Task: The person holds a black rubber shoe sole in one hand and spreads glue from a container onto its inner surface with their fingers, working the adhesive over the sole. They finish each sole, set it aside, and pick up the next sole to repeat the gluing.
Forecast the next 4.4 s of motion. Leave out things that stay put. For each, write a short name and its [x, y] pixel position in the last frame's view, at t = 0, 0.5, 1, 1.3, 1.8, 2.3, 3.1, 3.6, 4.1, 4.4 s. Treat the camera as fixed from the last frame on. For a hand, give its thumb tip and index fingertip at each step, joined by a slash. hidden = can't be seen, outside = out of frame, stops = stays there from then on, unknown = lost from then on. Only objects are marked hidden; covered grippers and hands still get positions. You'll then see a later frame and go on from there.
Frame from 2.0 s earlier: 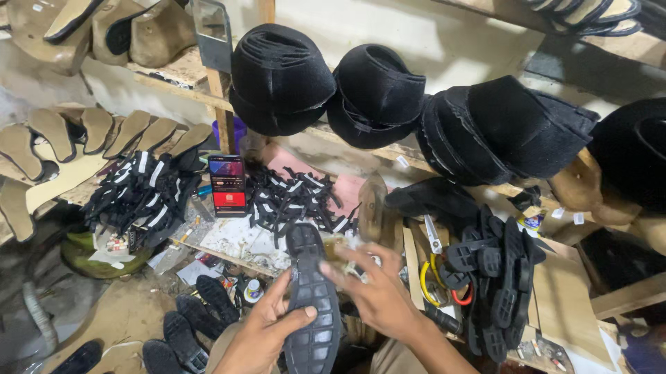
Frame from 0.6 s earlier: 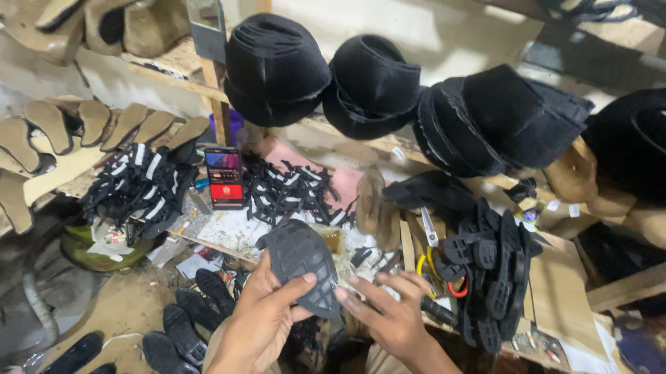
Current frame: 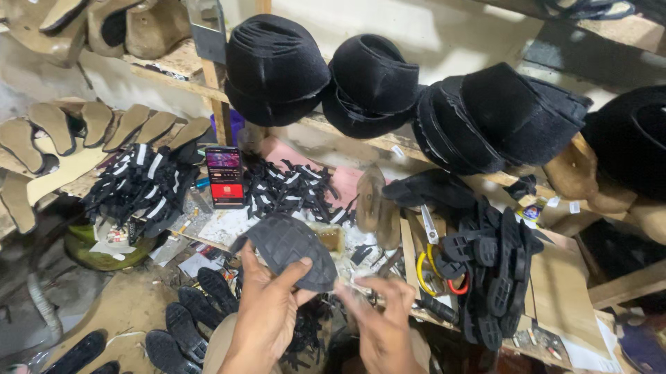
black rubber shoe sole: [288, 250] [317, 225] [316, 283] [314, 260] [298, 286] [301, 284] [305, 293] [308, 297] [301, 299] [291, 302]
left hand: [305, 261]/[269, 231] [300, 262]/[285, 217] [324, 264]/[324, 238] [312, 278]/[310, 246] [297, 289]/[293, 253] [292, 277]/[286, 243] [302, 304]/[291, 258] [306, 297]/[293, 250] [243, 278]/[301, 262] [222, 275]/[289, 256]
right hand: [363, 312]/[335, 290] [376, 278]/[366, 248] [375, 278]/[350, 255] [338, 271]/[352, 221] [337, 266]/[327, 247] [357, 298]/[322, 294] [346, 281]/[318, 261] [362, 293]/[324, 270] [348, 302]/[301, 277] [349, 318]/[287, 311]

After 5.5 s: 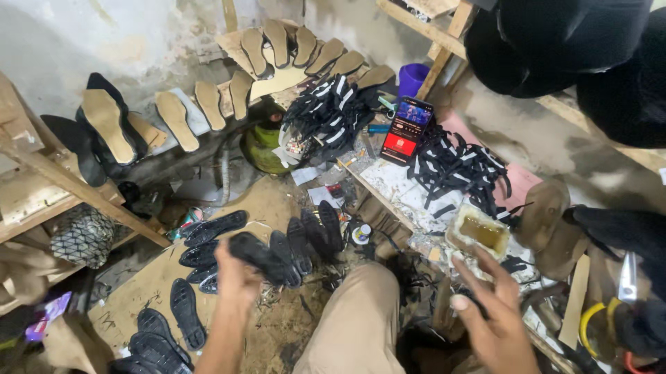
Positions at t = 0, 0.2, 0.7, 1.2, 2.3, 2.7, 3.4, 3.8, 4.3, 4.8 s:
black rubber shoe sole: [262, 260] [219, 250] [230, 293] hidden hidden hidden hidden hidden hidden hidden
black rubber shoe sole: hidden hidden hidden outside [551, 330] [491, 310] [460, 277] [434, 274] [469, 277] [444, 226]
left hand: [222, 238]/[249, 234] [177, 242]/[206, 231] [179, 298]/[210, 277] [268, 220]/[261, 212] [567, 337]/[567, 310] [477, 346]/[497, 303] [439, 323]/[449, 269] [433, 278]/[446, 253] [465, 274]/[480, 258] [466, 260]/[443, 219]
right hand: [457, 302]/[456, 265] [505, 324]/[506, 291] [521, 357]/[524, 326] outside outside [550, 313]/[599, 282] [486, 264]/[486, 248] [500, 268]/[485, 260] [512, 308]/[499, 273] [500, 331]/[492, 297]

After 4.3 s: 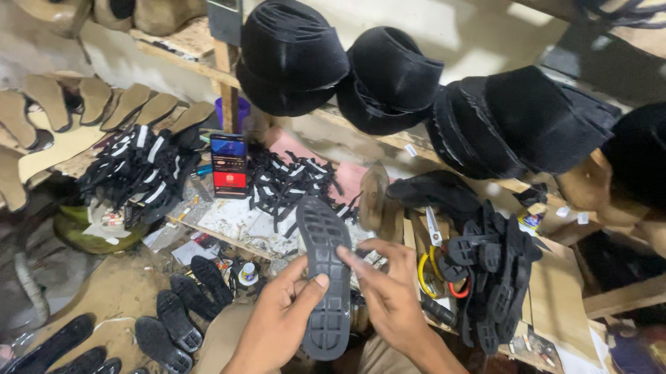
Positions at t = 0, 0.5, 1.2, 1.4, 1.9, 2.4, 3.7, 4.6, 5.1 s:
black rubber shoe sole: [327, 278] [290, 244] [339, 234] [330, 280] [309, 288] [293, 303] [299, 308] [305, 296] [308, 293]
left hand: [321, 278]/[331, 257] [315, 266]/[290, 236] [308, 269]/[289, 219] [330, 273]/[315, 229] [302, 263]/[298, 242] [293, 307]/[286, 275] [298, 316]/[300, 276] [299, 311]/[301, 268] [303, 299]/[300, 255]
right hand: [367, 288]/[344, 265] [365, 312]/[345, 289] [376, 292]/[368, 256] [374, 286]/[344, 261] [333, 306]/[347, 244] [330, 251]/[331, 238] [358, 288]/[318, 282] [347, 278]/[318, 266] [350, 287]/[321, 276]

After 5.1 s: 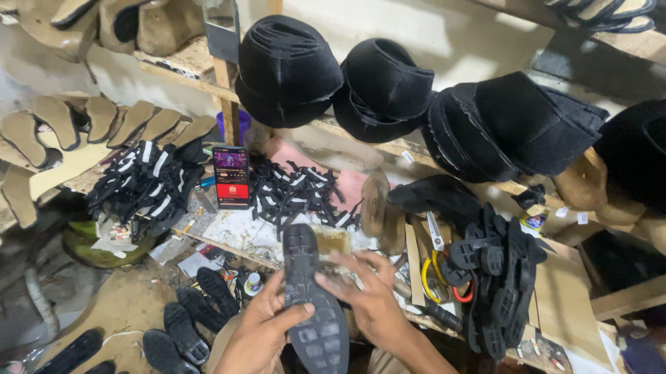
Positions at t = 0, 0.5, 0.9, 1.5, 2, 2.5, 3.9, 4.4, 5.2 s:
black rubber shoe sole: [312, 301] [299, 288] [295, 270] [263, 255] [248, 238] [323, 300] [290, 295] [316, 296] [321, 304]
left hand: [307, 307]/[303, 264] [303, 301]/[297, 257] [305, 289]/[293, 248] [291, 271]/[258, 239] [253, 250]/[228, 216] [328, 272]/[332, 245] [294, 285]/[286, 257] [315, 305]/[309, 256] [323, 310]/[322, 253]
right hand: [353, 294]/[324, 283] [355, 291]/[328, 286] [364, 286]/[334, 271] [345, 312]/[317, 292] [328, 254]/[331, 238] [370, 265]/[348, 248] [329, 262]/[330, 238] [362, 280]/[322, 266] [375, 272]/[329, 259]

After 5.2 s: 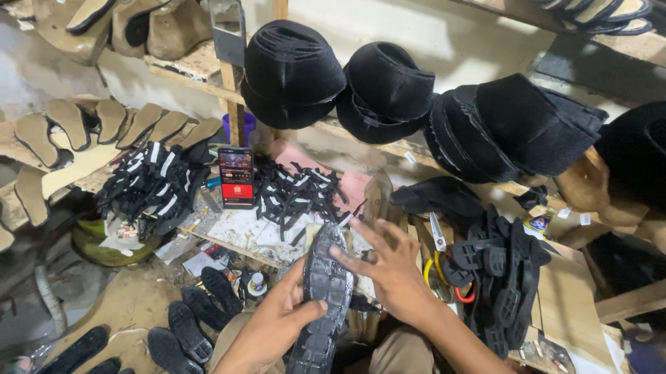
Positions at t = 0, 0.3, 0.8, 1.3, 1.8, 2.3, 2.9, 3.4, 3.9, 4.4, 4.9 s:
black rubber shoe sole: [324, 301] [318, 296] [288, 291] [295, 289] [313, 294] [194, 300] [173, 339] [190, 317] stops
black rubber shoe sole: hidden hidden hidden hidden hidden hidden hidden [497, 304] [499, 312] [385, 304] [292, 289]
left hand: [326, 309]/[325, 253] [322, 303]/[320, 249] [281, 269]/[291, 261] [253, 263]/[306, 251] [259, 263]/[313, 253] [138, 294]/[194, 269] [147, 327]/[159, 344] [188, 273]/[171, 269] [427, 294]/[430, 287] [374, 324]/[378, 289] [292, 310]/[286, 271]
right hand: [378, 273]/[332, 258] [371, 292]/[335, 286] [356, 277]/[334, 256] [336, 303]/[313, 285] [354, 318]/[302, 289] [324, 308]/[269, 294] [385, 316]/[379, 284] [494, 296]/[541, 277] [526, 317]/[572, 302] [413, 303]/[450, 261] [339, 258]/[338, 245]

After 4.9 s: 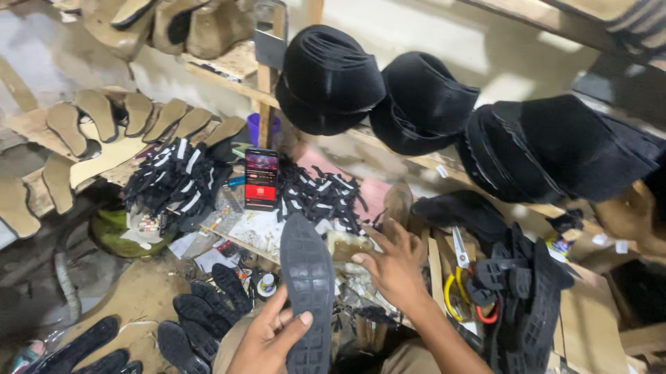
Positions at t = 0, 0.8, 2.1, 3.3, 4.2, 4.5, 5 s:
black rubber shoe sole: [308, 294] [326, 306] [307, 255] [328, 290] [332, 312] stops
left hand: [308, 316]/[302, 275] [320, 296]/[325, 280] [329, 274]/[302, 249] [325, 269]/[317, 247] [329, 324]/[328, 280] [328, 318]/[325, 276] [324, 320]/[321, 279]
right hand: [355, 266]/[354, 252] [374, 289]/[364, 262] [386, 318]/[358, 297] [343, 314]/[369, 254] [375, 300]/[345, 278] [387, 297]/[355, 286] [382, 296]/[333, 280]

